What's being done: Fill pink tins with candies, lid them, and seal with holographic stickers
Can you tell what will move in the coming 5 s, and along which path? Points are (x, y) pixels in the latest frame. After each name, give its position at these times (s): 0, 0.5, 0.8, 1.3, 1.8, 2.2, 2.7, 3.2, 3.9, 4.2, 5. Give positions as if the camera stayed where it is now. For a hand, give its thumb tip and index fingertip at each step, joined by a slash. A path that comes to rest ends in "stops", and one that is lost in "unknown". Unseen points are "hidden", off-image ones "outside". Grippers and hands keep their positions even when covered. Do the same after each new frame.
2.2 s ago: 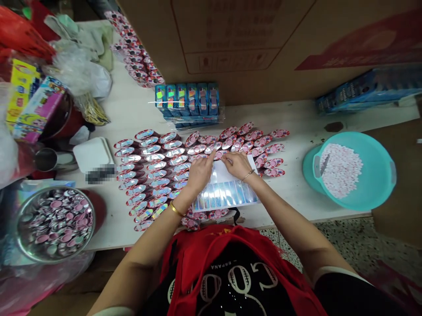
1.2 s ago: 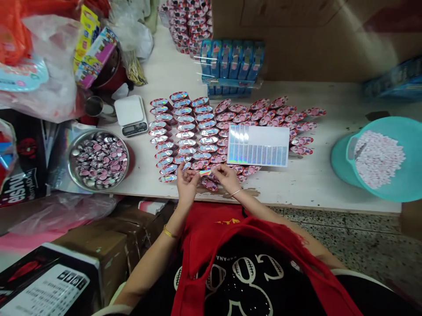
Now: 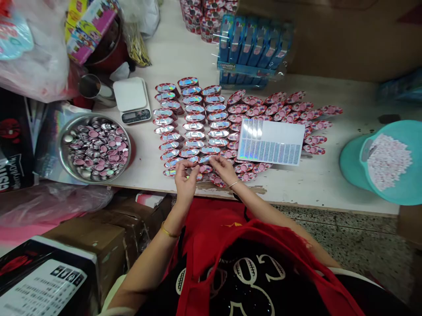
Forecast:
holographic sticker sheet: (271, 142) (271, 142) (271, 142) (270, 144) (264, 147) (268, 146) (270, 146) (272, 143) stops
holographic sticker: hidden hidden hidden hidden hidden (256, 132) (243, 151) (230, 171) (218, 180) (218, 179) (222, 182)
left hand: (196, 166)/(193, 166) (195, 169)/(194, 170) (193, 168)/(188, 163) (252, 125)/(253, 119) (254, 120)/(257, 120) (255, 130)/(256, 122) (255, 130)/(266, 117) (224, 166)/(211, 150) (212, 176)/(212, 160) (212, 176)/(215, 161) (218, 170)/(216, 173)
right hand: (212, 158)/(212, 159) (209, 166)/(209, 168) (211, 169)/(209, 159) (269, 121)/(271, 112) (262, 118)/(259, 124) (269, 118)/(265, 124) (270, 118)/(266, 124) (242, 167)/(235, 171) (223, 182)/(222, 186) (223, 183)/(224, 185) (233, 174)/(233, 180)

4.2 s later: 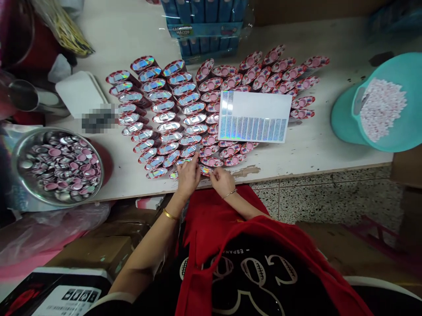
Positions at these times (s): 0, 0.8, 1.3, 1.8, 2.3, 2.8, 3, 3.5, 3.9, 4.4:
holographic sticker sheet: (255, 117) (255, 117) (255, 117) (252, 116) (252, 116) (257, 116) (261, 114) (268, 117) stops
holographic sticker: hidden hidden hidden hidden hidden (235, 102) (230, 97) (219, 84) (210, 72) (207, 76)
left hand: (199, 168)/(197, 152) (203, 161)/(200, 165) (205, 161)/(202, 161) (220, 113)/(219, 100) (224, 94)/(223, 92) (227, 107)/(227, 101) (224, 91)/(224, 71) (231, 99)/(228, 76) (200, 76)/(177, 68) (198, 85)/(181, 66)
right hand: (212, 173)/(214, 175) (219, 161)/(220, 168) (219, 162)/(220, 161) (245, 129)/(241, 120) (234, 88)/(231, 93) (242, 83)/(239, 91) (240, 84)/(239, 92) (253, 85)/(250, 91) (218, 67)/(219, 83) (214, 75)/(215, 83)

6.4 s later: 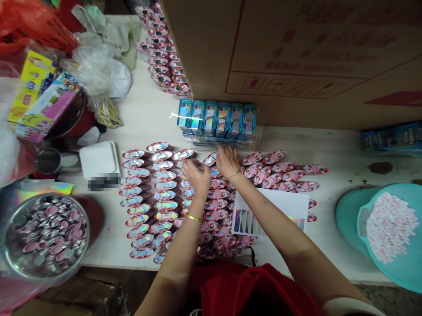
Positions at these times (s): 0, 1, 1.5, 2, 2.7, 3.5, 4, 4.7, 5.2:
holographic sticker sheet: (271, 213) (274, 225) outside outside outside outside (256, 270) (272, 229) (269, 225)
left hand: (203, 165)/(198, 162) (237, 227)/(230, 217) unknown
right hand: (218, 154)/(215, 145) (322, 251)/(327, 227) outside outside outside outside (293, 256)/(297, 248) (307, 187)/(300, 193) (299, 182)/(294, 188)

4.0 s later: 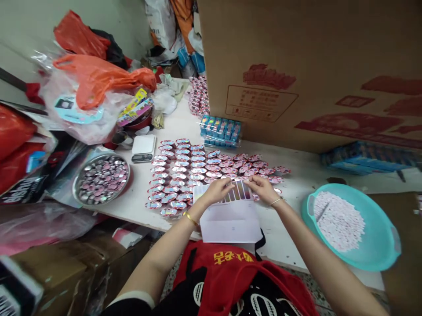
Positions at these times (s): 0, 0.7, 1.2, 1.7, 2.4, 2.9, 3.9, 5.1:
holographic sticker sheet: (228, 209) (243, 195) (241, 191) (251, 196) (256, 188) (256, 188) (256, 188) (255, 192)
left hand: (234, 185)/(230, 188) (256, 169)/(258, 168) (254, 167)/(255, 157) (252, 174)/(246, 161) (209, 162)/(200, 157) (209, 163)/(202, 155) (208, 169)/(206, 171) (253, 171)/(252, 168)
right hand: (243, 180)/(249, 185) (263, 163)/(262, 171) (261, 163)/(260, 170) (270, 167)/(268, 171) (222, 164)/(223, 168) (218, 164)/(219, 168) (219, 168)/(220, 173) (270, 165)/(277, 158)

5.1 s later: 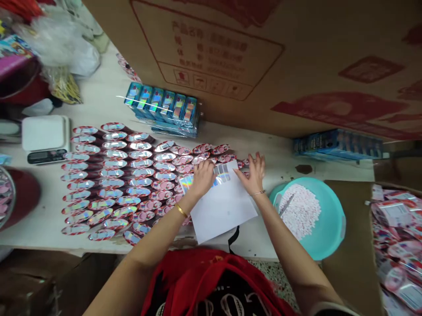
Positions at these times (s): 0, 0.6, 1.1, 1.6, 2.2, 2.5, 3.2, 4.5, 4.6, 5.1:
holographic sticker sheet: (219, 200) (218, 209) (224, 206) (234, 201) (230, 197) stops
holographic sticker: hidden hidden hidden hidden hidden hidden hidden (123, 172) (125, 171) (138, 182)
left hand: (217, 173)/(216, 168) (225, 181)/(227, 180) (224, 174)/(230, 160) (217, 188)/(210, 170) (154, 192)/(138, 180) (154, 187)/(141, 174) (156, 188)/(147, 175) (148, 191)/(127, 178) (147, 191)/(130, 177) (155, 188)/(141, 174)
right hand: (237, 168)/(247, 155) (236, 169)/(236, 175) (240, 170)/(241, 176) (248, 166)/(251, 167) (173, 184)/(172, 192) (170, 186)/(174, 191) (167, 191)/(171, 184) (174, 189)/(172, 185) (172, 188)/(172, 190) (169, 186)/(171, 191)

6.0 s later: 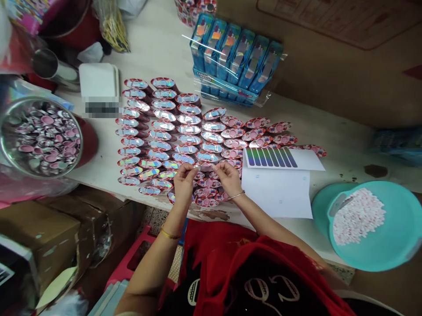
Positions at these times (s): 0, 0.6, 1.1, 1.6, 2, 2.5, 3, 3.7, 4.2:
holographic sticker sheet: (280, 181) (280, 181) (280, 181) (272, 183) (268, 188) (272, 185) (273, 186) (282, 183) (282, 183)
holographic sticker: hidden hidden hidden hidden hidden (277, 159) (242, 169) (199, 182) (194, 176)
left hand: (197, 168)/(193, 170) (197, 166)/(195, 169) (206, 155)/(200, 148) (257, 155)/(256, 152) (274, 153)/(276, 149) (275, 162)/(277, 149) (275, 172)/(289, 155) (190, 183)/(173, 169) (185, 176)/(173, 161)
right hand: (214, 165)/(216, 169) (214, 164)/(215, 168) (225, 169)/(218, 162) (293, 149)/(290, 142) (281, 147)/(277, 155) (284, 145)/(283, 154) (291, 148)/(286, 153) (209, 179)/(213, 185) (202, 175)/(204, 178)

